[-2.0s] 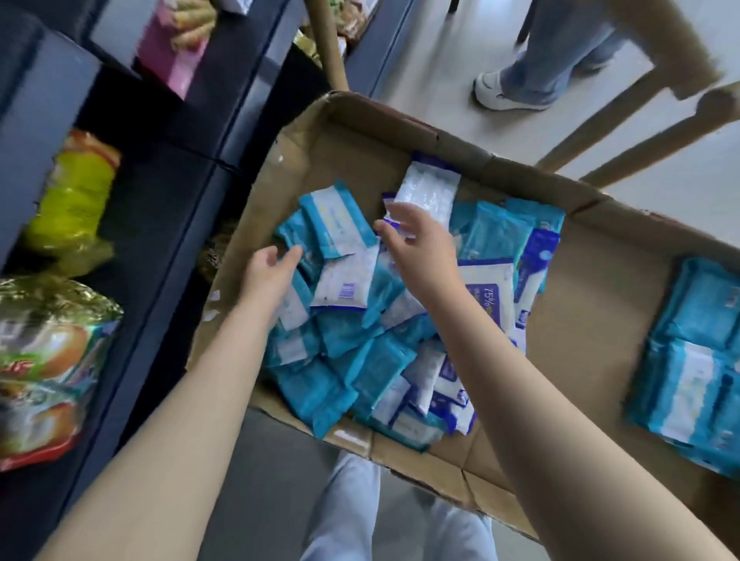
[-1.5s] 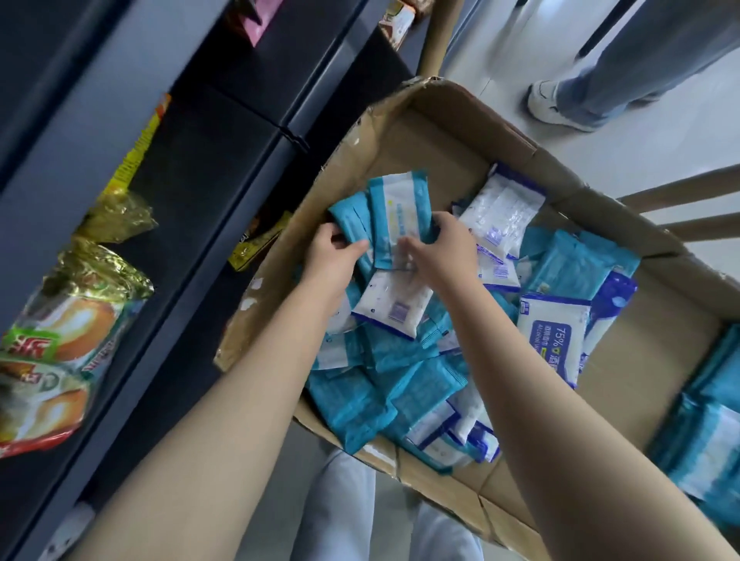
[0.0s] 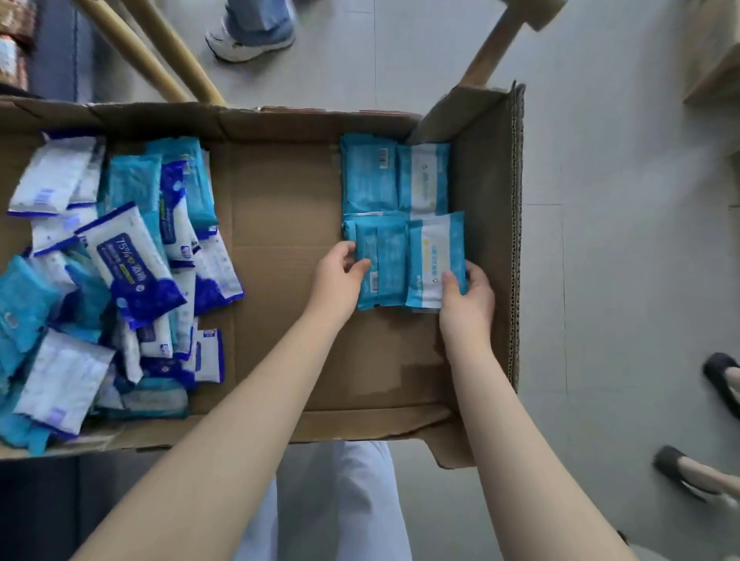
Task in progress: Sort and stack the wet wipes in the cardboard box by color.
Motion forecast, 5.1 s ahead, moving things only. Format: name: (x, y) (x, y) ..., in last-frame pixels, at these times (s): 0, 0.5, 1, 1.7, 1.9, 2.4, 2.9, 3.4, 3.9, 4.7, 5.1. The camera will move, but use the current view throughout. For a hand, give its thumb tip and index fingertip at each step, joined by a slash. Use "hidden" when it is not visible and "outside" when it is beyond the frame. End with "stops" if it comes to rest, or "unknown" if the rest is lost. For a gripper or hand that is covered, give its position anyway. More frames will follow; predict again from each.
teal wipe packet with white stripe: hidden outside outside outside outside (141, 238) (371, 167) (379, 176) stops
teal wipe packet: (25, 301) (25, 301) (25, 301) (20, 314) (10, 313) (278, 221) (435, 169) (430, 178) stops
left hand: (364, 258)/(364, 247) (233, 269)/(229, 254) outside outside outside (113, 258)/(110, 245) (355, 173)/(352, 165) (361, 185)/(359, 184) (363, 211)/(340, 194) (248, 246)/(229, 207) outside
right hand: (448, 273)/(452, 258) (347, 266)/(364, 239) outside/(1, 279) (24, 322)/(44, 291) (3, 318)/(27, 298) (288, 229)/(293, 214) (451, 169)/(462, 150) (444, 185)/(454, 176) (432, 214)/(443, 199) (334, 238)/(349, 202) outside/(7, 282)

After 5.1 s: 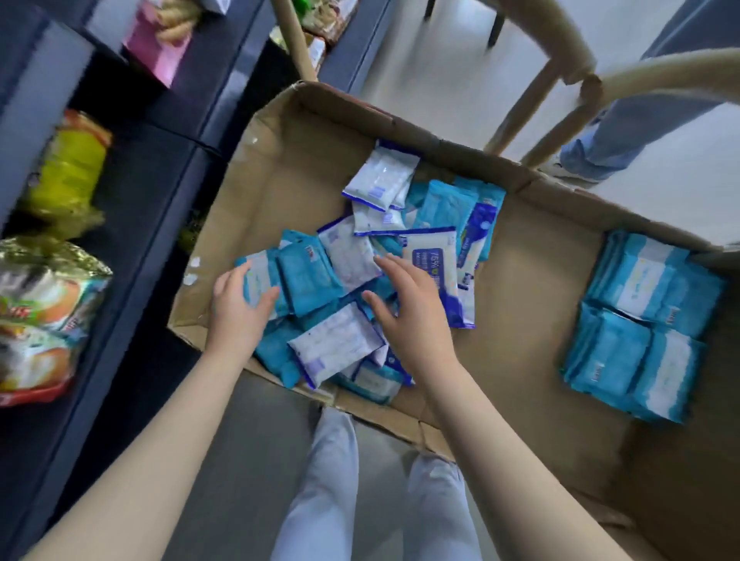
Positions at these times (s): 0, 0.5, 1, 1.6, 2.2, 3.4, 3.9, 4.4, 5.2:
teal wipe packet with white stripe: (261, 281) (263, 286) (265, 292) (594, 315) (660, 280) (641, 278) stops
teal wipe packet: (309, 275) (306, 272) (332, 278) (674, 362) (713, 305) (694, 303) stops
white and blue wipe packet: (380, 175) (380, 175) (380, 175) (380, 175) (380, 175) (386, 177) (385, 204) (351, 193) (304, 136)
white and blue wipe packet: (411, 184) (411, 184) (411, 184) (411, 184) (411, 184) hidden (410, 214) (395, 208) (357, 164)
left hand: (275, 291)/(251, 268) (268, 296)/(251, 292) (257, 302)/(246, 297) (572, 321)/(570, 304) (644, 286)/(635, 261) (379, 172)/(364, 162) (380, 208)/(377, 195) (343, 203)/(339, 186) (306, 168)/(304, 147)
right hand: (366, 295)/(377, 260) (308, 279)/(333, 266) (338, 282)/(347, 278) (701, 374)/(710, 372) (738, 324)/outside (398, 169)/(411, 173) (390, 212)/(406, 209) (401, 216)/(408, 212) (369, 176)/(377, 176)

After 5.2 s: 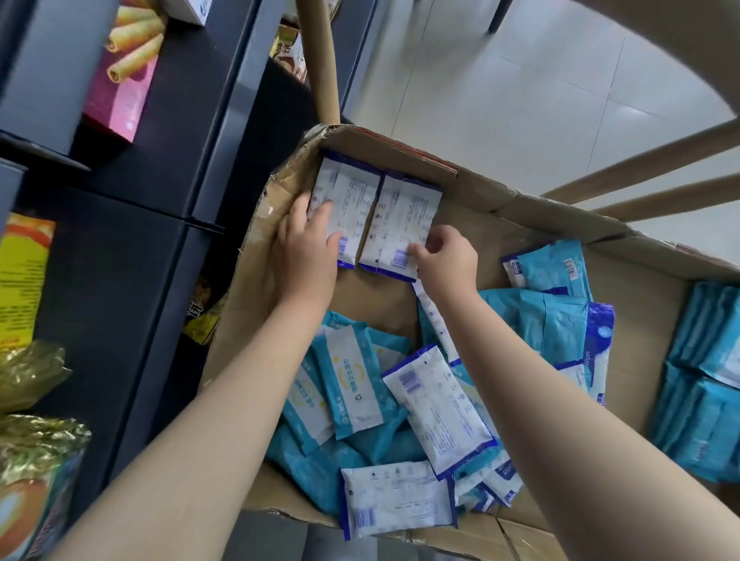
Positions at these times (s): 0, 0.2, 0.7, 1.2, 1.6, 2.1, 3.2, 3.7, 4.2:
white and blue wipe packet: (342, 208) (343, 209) (355, 223) (355, 223) (355, 223) hidden hidden hidden hidden
white and blue wipe packet: (438, 409) (438, 409) (444, 410) (376, 357) (331, 201) (346, 212) (343, 191) (343, 191) hidden
white and blue wipe packet: (435, 318) (435, 318) (452, 313) (474, 297) (407, 229) (398, 222) (389, 211) (389, 211) hidden
white and blue wipe packet: (397, 499) (397, 499) (397, 499) (397, 499) (397, 499) (397, 499) (394, 485) (330, 235) (331, 209)
blue and white 75% alcohol wipe packet: (523, 381) (523, 381) (523, 381) (523, 381) hidden hidden (547, 424) (429, 259) (402, 228)
left hand: (332, 233)/(325, 204) (334, 229)/(326, 198) (442, 419)/(390, 372) (361, 347)/(353, 330) (329, 216)/(306, 190) (312, 226)/(309, 180) (384, 480)/(373, 467) (310, 262)/(301, 239) (306, 277)/(277, 251)
right hand: (415, 238)/(421, 233) (423, 233)/(439, 221) (450, 328)/(476, 297) (481, 303)/(495, 289) (412, 243)/(426, 232) (414, 248)/(429, 224) (560, 441)/(565, 435) (445, 280)/(441, 272) (427, 259)/(451, 242)

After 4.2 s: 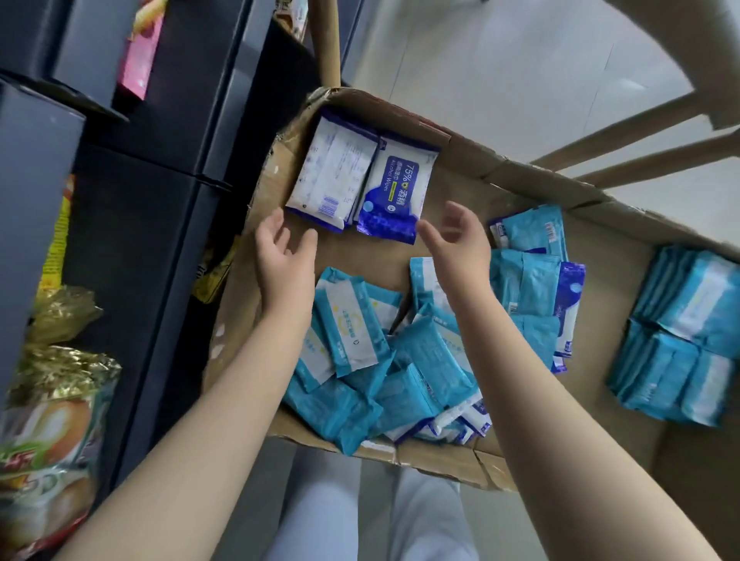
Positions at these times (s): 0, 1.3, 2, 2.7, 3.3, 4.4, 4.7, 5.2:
teal wipe packet with white stripe: (350, 324) (675, 393) (723, 302) (723, 302) (723, 302) hidden hidden hidden
teal wipe packet: (431, 363) outside outside outside outside hidden hidden hidden
teal wipe packet with white stripe: (453, 344) (453, 344) (453, 344) (462, 353) (577, 334) (726, 300) stops
teal wipe packet: (536, 337) (536, 337) (536, 337) (516, 354) (662, 354) outside stops
left hand: (309, 233)/(282, 209) (664, 382)/(658, 357) (710, 298)/(694, 271) (450, 351)/(458, 313) (555, 318)/(556, 306) (561, 297)/(558, 283) (422, 330)/(391, 317) (389, 378)/(384, 335)
right hand: (419, 219)/(442, 204) outside outside (522, 353)/(539, 341) (684, 363)/(679, 351) (693, 312)/(696, 293) (531, 300)/(542, 283) (512, 313)/(542, 297)

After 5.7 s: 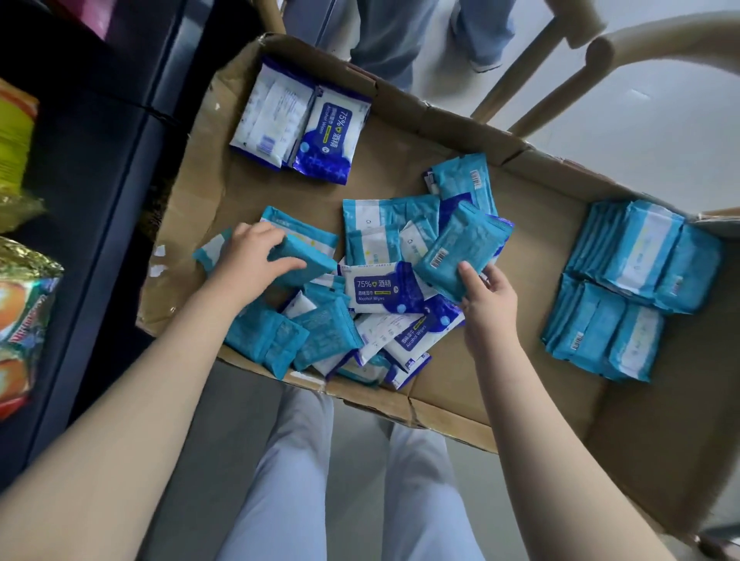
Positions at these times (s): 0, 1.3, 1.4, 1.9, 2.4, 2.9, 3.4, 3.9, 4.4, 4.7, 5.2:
teal wipe packet: (297, 259) (652, 248) stops
teal wipe packet: (464, 250) (697, 269) stops
teal wipe packet with white stripe: (214, 251) (214, 251) (214, 251) (214, 251) (236, 271) (250, 272) (486, 310) (599, 323) stops
teal wipe packet: (326, 331) (326, 331) (326, 331) (326, 331) (325, 327) (350, 317) (582, 348) (644, 346) (633, 341) stops
left hand: (302, 259)/(282, 251) (647, 247)/(631, 213) (616, 256)/(607, 223) (273, 306)/(249, 278) (240, 280)/(210, 272) (248, 283)/(231, 278) (466, 317)/(464, 297) (585, 329)/(578, 312) (588, 329)/(581, 302) (504, 319)/(506, 294) (266, 326)/(244, 302)
right hand: (460, 267)/(461, 258) (712, 284)/outside (687, 294)/(718, 272) (394, 339)/(400, 318) (324, 335)/(348, 313) (365, 320)/(376, 309) (619, 351)/(639, 325) (682, 340)/(705, 317) (644, 359)/(661, 336) (591, 340)/(607, 318) (359, 333)/(369, 301)

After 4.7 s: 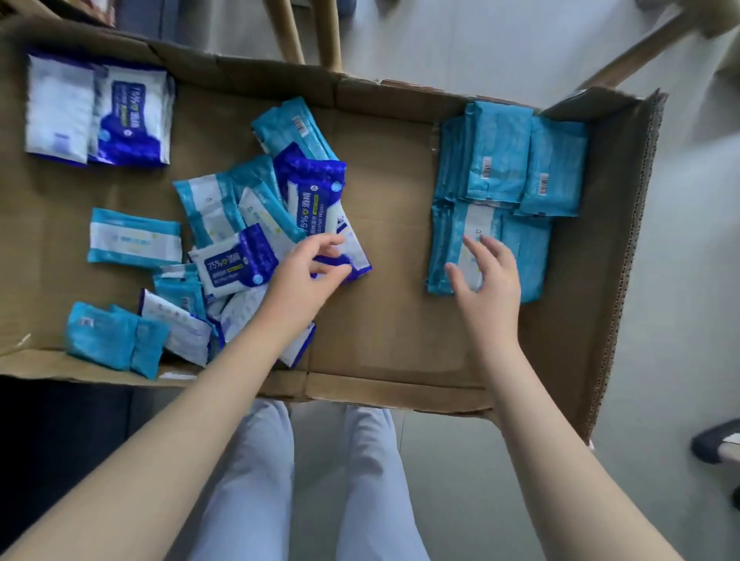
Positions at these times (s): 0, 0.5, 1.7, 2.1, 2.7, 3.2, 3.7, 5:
teal wipe packet: (102, 335) (104, 330) (70, 329) (206, 292) (473, 262) (473, 253) stops
teal wipe packet: hidden hidden (182, 270) (315, 263) (535, 254) (529, 259) (535, 256) (535, 256)
teal wipe packet: (148, 346) (148, 346) (148, 346) (148, 346) (148, 346) (148, 346) (148, 346) (129, 332)
left hand: (347, 265)/(345, 238) (126, 332)/(103, 313) (63, 319)/(42, 323) (188, 294)/(183, 290) (462, 262)/(450, 255) (459, 258)/(449, 259) (427, 242)/(418, 236) (115, 344)/(108, 336)
right hand: (450, 266)/(465, 239) (198, 316)/(210, 280) (186, 266)/(191, 266) (336, 244)/(325, 243) (567, 225)/(560, 220) (530, 278)/(535, 258) (492, 271)/(499, 246) (227, 352)/(237, 344)

